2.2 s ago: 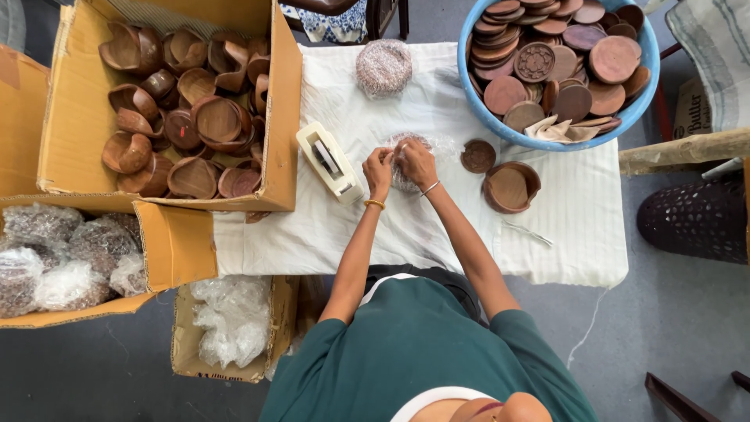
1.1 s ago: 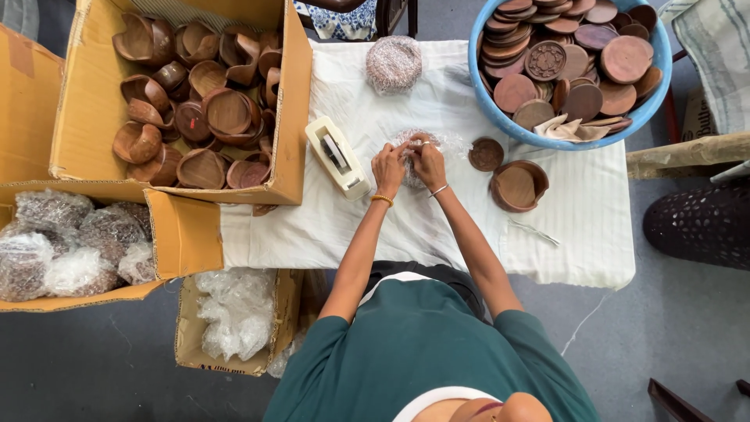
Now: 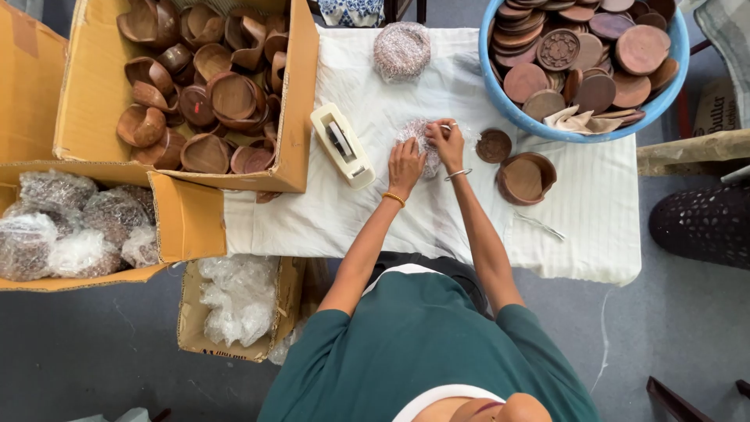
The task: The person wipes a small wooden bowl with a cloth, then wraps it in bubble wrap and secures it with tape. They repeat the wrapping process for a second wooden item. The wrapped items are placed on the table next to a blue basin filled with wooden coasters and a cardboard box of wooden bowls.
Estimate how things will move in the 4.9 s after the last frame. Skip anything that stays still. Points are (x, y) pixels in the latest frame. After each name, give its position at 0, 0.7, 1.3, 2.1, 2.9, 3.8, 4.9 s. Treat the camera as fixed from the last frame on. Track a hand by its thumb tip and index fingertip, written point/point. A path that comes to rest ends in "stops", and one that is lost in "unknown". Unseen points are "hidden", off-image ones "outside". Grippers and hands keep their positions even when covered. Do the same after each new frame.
right hand: (433, 124)/(435, 123) (351, 157)/(358, 154) (363, 175)/(375, 178) (423, 129)/(423, 139) (414, 137)/(429, 140) (420, 141)/(439, 148) (426, 144)/(450, 148)

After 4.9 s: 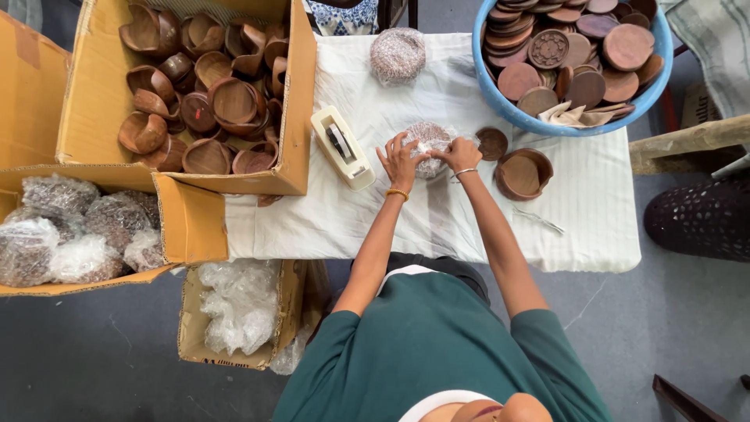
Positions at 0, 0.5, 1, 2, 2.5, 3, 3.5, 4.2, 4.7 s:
left hand: (429, 156)/(419, 142) (429, 156)/(415, 135) (425, 147)/(407, 125) (425, 148)/(409, 124) (418, 157)/(386, 135) (411, 168)/(408, 150) stops
right hand: (426, 155)/(450, 158) (430, 159)/(451, 179) (418, 122)/(433, 109) (358, 181)/(368, 184) (369, 167)/(372, 166) (406, 136)/(414, 147) (409, 154)/(421, 148) (413, 149)/(419, 160) (420, 160)/(446, 154)

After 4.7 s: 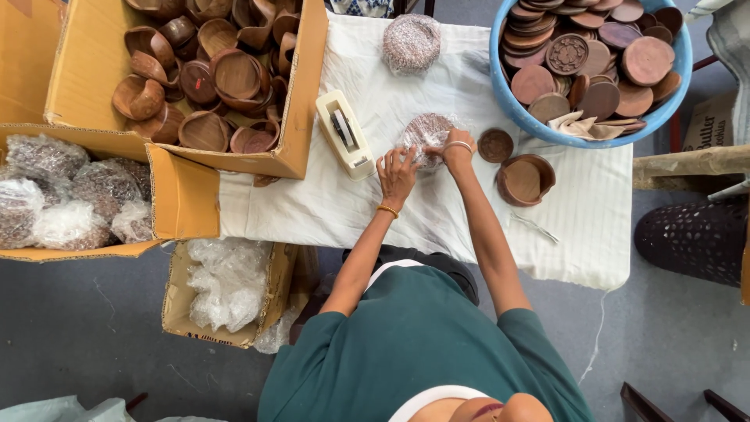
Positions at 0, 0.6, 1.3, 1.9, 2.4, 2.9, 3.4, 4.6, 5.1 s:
bubble-wrapped wooden bowl: (428, 141) (433, 139) (425, 158) (420, 164) (421, 170) (417, 171) (419, 171) (422, 165) (421, 163)
left hand: (417, 164)/(415, 146) (427, 153)/(415, 141) (416, 158)/(394, 154) (425, 149)/(410, 128) (427, 172)/(424, 136) (422, 163)/(411, 135) (427, 169)/(424, 131) (422, 179)/(417, 135) (414, 165)/(402, 139)
right hand: (424, 152)/(451, 148) (431, 155)/(451, 150) (436, 150)/(450, 141) (433, 148)/(446, 124) (451, 142)/(448, 130) (460, 140)/(466, 119) (435, 163)/(431, 129) (435, 171)/(425, 157) (429, 187)/(425, 164)

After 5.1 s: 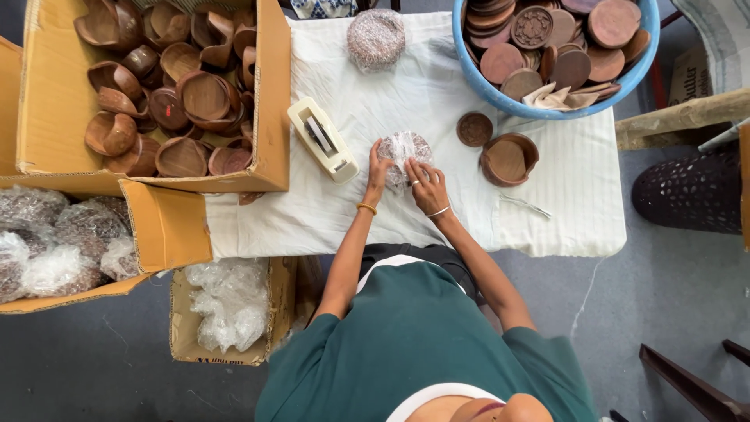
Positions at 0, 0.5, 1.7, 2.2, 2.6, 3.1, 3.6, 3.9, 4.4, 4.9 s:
bubble-wrapped wooden bowl: (404, 158) (406, 161) (401, 128) (394, 122) (397, 118) stops
left hand: (398, 161)/(383, 136) (407, 165)/(378, 158) (407, 151)/(400, 132) (405, 152)/(405, 126) (406, 151)/(409, 125) (414, 157)/(408, 130) (412, 158)/(409, 130) (411, 158)/(408, 130) (412, 160)/(409, 132) (418, 165)/(408, 130)
right hand: (415, 182)/(406, 160) (423, 177)/(429, 169) (357, 139)/(360, 134) (328, 146)/(335, 147) (338, 160)/(349, 168) (355, 165)/(361, 162) (408, 111)/(411, 121) (398, 115)/(405, 126) (407, 129)/(432, 119) (413, 133)/(437, 143)

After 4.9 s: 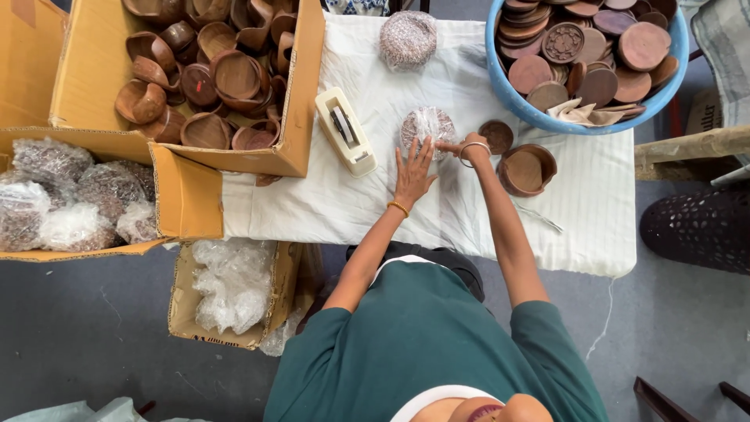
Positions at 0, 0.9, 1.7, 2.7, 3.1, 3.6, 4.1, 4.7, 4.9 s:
left hand: (437, 176)/(433, 141) (433, 174)/(436, 133) (423, 179)/(423, 153) (418, 174)/(412, 151) (427, 136)/(424, 132) (430, 144)/(427, 140) (409, 132)/(410, 126) (405, 147)/(403, 138) (403, 151)/(401, 143)
right hand: (436, 145)/(458, 157) (446, 145)/(445, 152) (352, 135)/(361, 138) (421, 118)/(425, 130) (428, 121)/(429, 138) (433, 125)/(430, 136) (418, 129)/(430, 130) (417, 137)/(441, 124) (421, 142)/(439, 125)

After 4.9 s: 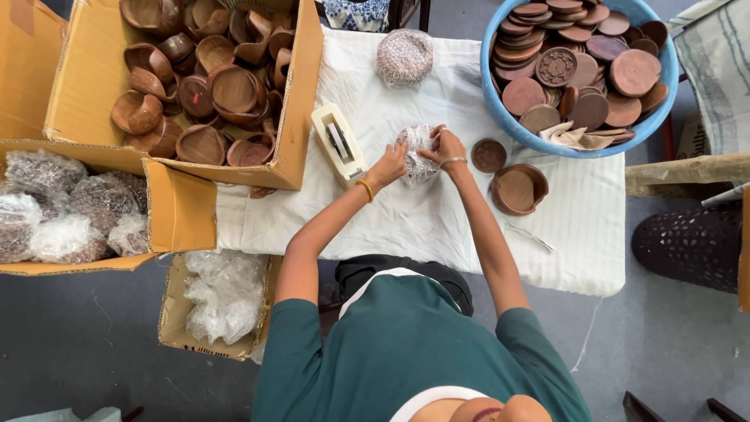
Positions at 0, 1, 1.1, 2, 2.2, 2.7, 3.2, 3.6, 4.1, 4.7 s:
bubble-wrapped wooden bowl: (418, 152) (417, 148) (418, 149) (444, 85) (443, 51) (460, 39) (455, 48) (455, 54) stops
bubble-wrapped wooden bowl: (404, 59) (404, 59) (404, 59) (404, 59) (404, 59) (404, 59) (404, 59) (404, 51) (398, 46) (392, 50)
left hand: (398, 164)/(396, 156) (404, 146)/(380, 143) (412, 145)/(386, 144) (432, 108)/(427, 75) (434, 66)/(452, 48) (457, 58)/(464, 47) (454, 85)/(473, 59) (428, 75)/(403, 37) (425, 91)/(416, 30) (451, 92)/(449, 35)
right hand: (416, 156)/(434, 140) (439, 156)/(451, 153) (430, 155)/(448, 151) (436, 170)/(437, 170) stops

